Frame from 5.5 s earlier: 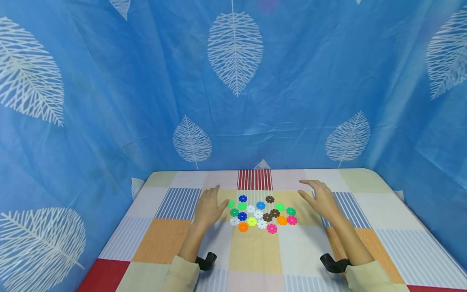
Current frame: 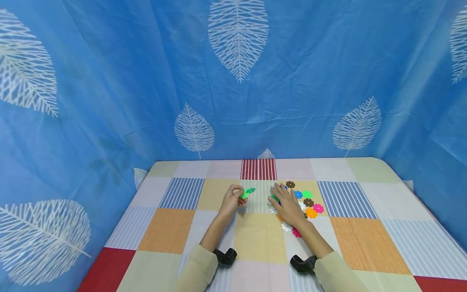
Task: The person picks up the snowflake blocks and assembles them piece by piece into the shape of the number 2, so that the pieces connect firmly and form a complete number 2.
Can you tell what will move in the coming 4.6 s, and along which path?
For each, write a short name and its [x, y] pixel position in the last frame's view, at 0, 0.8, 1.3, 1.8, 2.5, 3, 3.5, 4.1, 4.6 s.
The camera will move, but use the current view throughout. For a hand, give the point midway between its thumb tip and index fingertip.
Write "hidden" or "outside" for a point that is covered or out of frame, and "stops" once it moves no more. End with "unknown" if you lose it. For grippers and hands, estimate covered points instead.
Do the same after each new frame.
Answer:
light green snowflake block: [244, 195] [252, 203] [254, 205] [254, 207] [250, 212] [250, 211] [249, 213] stops
dark green snowflake block: [250, 191] [257, 199] [259, 201] [259, 203] [255, 206] [254, 206] [254, 207] [254, 208] hidden
dark green snowflake block: [274, 199] [270, 196] [267, 200] [266, 201] [259, 200] [259, 199] [258, 202] [260, 203] [260, 206]
left hand: [245, 190] [254, 198] [256, 200] [257, 202] [259, 201] [259, 201] [258, 203] [259, 204] [260, 206]
right hand: [272, 195] [275, 196] [269, 198] [268, 199] [270, 202] [275, 210] [272, 202] [270, 204] [269, 208]

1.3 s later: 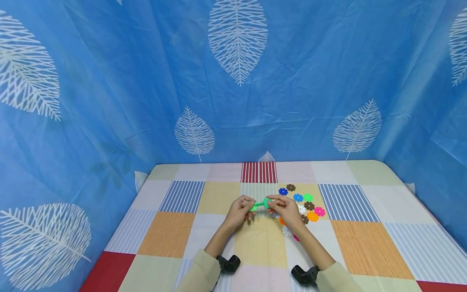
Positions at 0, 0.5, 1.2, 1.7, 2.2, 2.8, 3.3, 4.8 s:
light green snowflake block: [254, 208] [254, 210] [251, 215] [250, 215] [250, 216] stops
dark green snowflake block: [267, 203] [266, 205] [259, 203] [259, 203] [258, 205] stops
white snowflake block: [275, 213] [275, 213] [275, 213] [276, 212] [273, 205] [269, 206] [267, 209] [265, 205]
right hand: [269, 201] [269, 202] [271, 205] [275, 213] [273, 205] [270, 207] [269, 211] [282, 208]

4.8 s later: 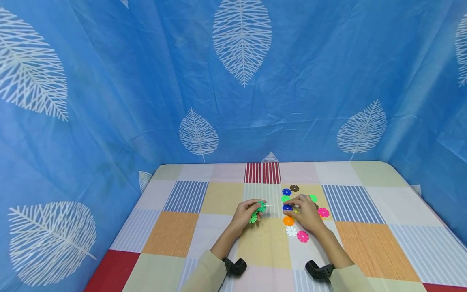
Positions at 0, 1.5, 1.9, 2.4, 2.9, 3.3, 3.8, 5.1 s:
light green snowflake block: [253, 219] [252, 218] [251, 225] [254, 229] stops
dark green snowflake block: [262, 207] [260, 205] [258, 212] [256, 214] stops
white snowflake block: [269, 205] [265, 204] [264, 207] [260, 208] stops
dark blue snowflake block: [287, 208] [274, 204] [271, 206] [265, 202] stops
orange snowflake block: [289, 221] [289, 221] [289, 221] [289, 221] [287, 219] [281, 207] [275, 207] [272, 206]
right hand: [286, 209] [277, 203] [273, 202] [285, 210] [288, 221] [283, 208] [279, 208] [284, 210]

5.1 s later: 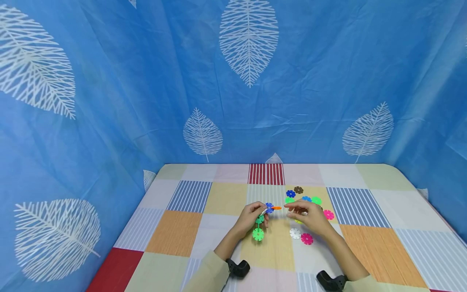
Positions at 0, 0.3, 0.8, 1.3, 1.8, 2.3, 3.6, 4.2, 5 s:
light green snowflake block: [258, 234] [258, 234] [258, 235] [257, 235] [256, 235] [257, 235] [258, 234] [264, 245] [258, 239]
dark green snowflake block: [259, 226] [259, 227] [259, 227] [259, 227] [258, 227] [259, 227] [258, 226] [261, 238] [256, 232]
dark green snowflake block: [260, 219] [260, 219] [260, 219] [260, 220] [260, 220] [260, 220] [259, 218] [257, 229] [253, 225]
white snowflake block: [264, 213] [264, 212] [264, 213] [265, 213] [264, 213] [265, 214] [262, 211] [260, 221] hidden
dark blue snowflake block: [269, 208] [269, 208] [269, 208] [270, 209] [270, 209] [270, 210] [267, 206] [264, 214] [255, 208]
orange snowflake block: [277, 208] [277, 208] [277, 208] [278, 210] [278, 210] [278, 211] [274, 206] [271, 212] [264, 205]
white snowflake block: [295, 234] [295, 234] [294, 233] [288, 211] [287, 211] [285, 211] [281, 207] [278, 211] [270, 203]
right hand: [288, 213] [293, 229] [295, 233] [291, 210] [290, 210] [289, 212] [286, 207] [283, 211] [308, 225]

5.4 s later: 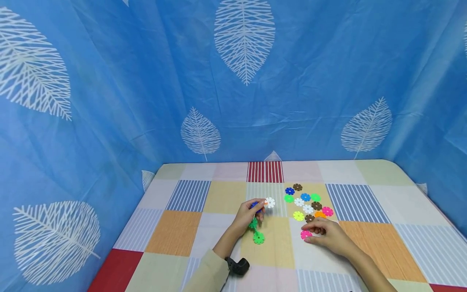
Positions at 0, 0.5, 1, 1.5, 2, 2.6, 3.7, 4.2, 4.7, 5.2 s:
light green snowflake block: [258, 238] [258, 240] [258, 241] [261, 241] [271, 253] [267, 257] [275, 248] stops
dark green snowflake block: [256, 231] [256, 233] [256, 234] [258, 234] [265, 246] [262, 249] [268, 243] stops
dark green snowflake block: [253, 224] [253, 225] [254, 226] [255, 227] [260, 238] [257, 240] [262, 236] stops
dark blue snowflake block: [254, 207] [255, 208] [257, 209] [260, 212] [262, 222] stops
orange snowflake block: [263, 204] [266, 207] [266, 207] [267, 208] [266, 216] stops
white snowflake block: [270, 202] [271, 205] [272, 206] [273, 207] [272, 212] [272, 215] [268, 207] stops
pink snowflake block: [306, 235] [298, 216] [281, 209] [282, 210] [279, 212] [279, 215] [275, 206] [275, 207] [275, 211] [275, 211]
yellow snowflake block: [298, 216] hidden hidden hidden hidden hidden [298, 214] [283, 207] stops
left hand: [267, 203] [269, 205] [270, 206] [270, 207] [272, 213] [272, 216] [269, 209] stops
right hand: [306, 236] [299, 215] [283, 212] [283, 212] [281, 215] [280, 218] [298, 214] [287, 205] stops

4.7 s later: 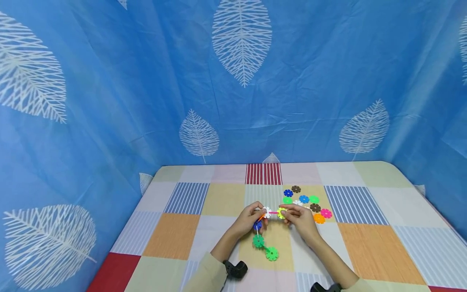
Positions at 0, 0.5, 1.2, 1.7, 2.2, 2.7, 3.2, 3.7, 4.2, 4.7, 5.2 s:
light green snowflake block: [271, 254] [272, 254] [282, 256] [281, 258] [282, 261] [282, 258] [282, 258] [283, 258] [283, 259] [282, 260] [280, 250]
dark green snowflake block: [265, 248] [266, 249] [273, 253] [272, 256] [273, 259] [274, 256] [273, 256] [274, 257] [274, 257] [274, 259] [272, 250]
dark green snowflake block: [258, 242] [259, 242] [265, 249] [264, 253] [265, 257] [265, 254] [265, 255] [265, 254] [265, 255] [265, 256] [263, 248]
white snowflake block: [258, 233] [258, 233] [260, 241] [259, 244] [259, 248] [259, 246] [259, 246] [259, 246] [260, 246] [259, 248] [257, 242]
dark blue snowflake block: [258, 225] [258, 226] [256, 233] [255, 237] [255, 241] [254, 239] [254, 239] [254, 240] [254, 240] [254, 241] [251, 235]
orange snowflake block: [261, 218] [261, 218] [259, 225] [257, 229] [256, 233] [255, 231] [255, 231] [255, 231] [256, 232] [256, 233] [251, 227]
white snowflake block: [266, 213] [267, 213] [263, 218] [261, 221] [260, 226] [258, 223] [258, 224] [258, 224] [259, 224] [259, 225] [253, 218]
pink snowflake block: [274, 213] [274, 214] [268, 215] [267, 218] [266, 222] [263, 217] [262, 218] [263, 217] [263, 218] [263, 220] [257, 212]
yellow snowflake block: [281, 213] [281, 213] [276, 213] [274, 215] [272, 218] [268, 212] [269, 213] [269, 213] [270, 215] [269, 215] [262, 206]
brown snowflake block: [311, 222] [311, 222] [311, 222] [311, 222] [311, 222] [311, 222] [309, 220] [282, 212] [278, 216] [277, 216] [269, 205]
left hand: [268, 214] [268, 214] [270, 212] [270, 212] [273, 218] [269, 213] [270, 212] [271, 211] [272, 212] [272, 213] [264, 204]
right hand: [283, 210] [283, 209] [279, 213] [278, 216] [277, 216] [307, 216] [310, 221] [286, 210] [280, 218] [278, 219] [292, 189]

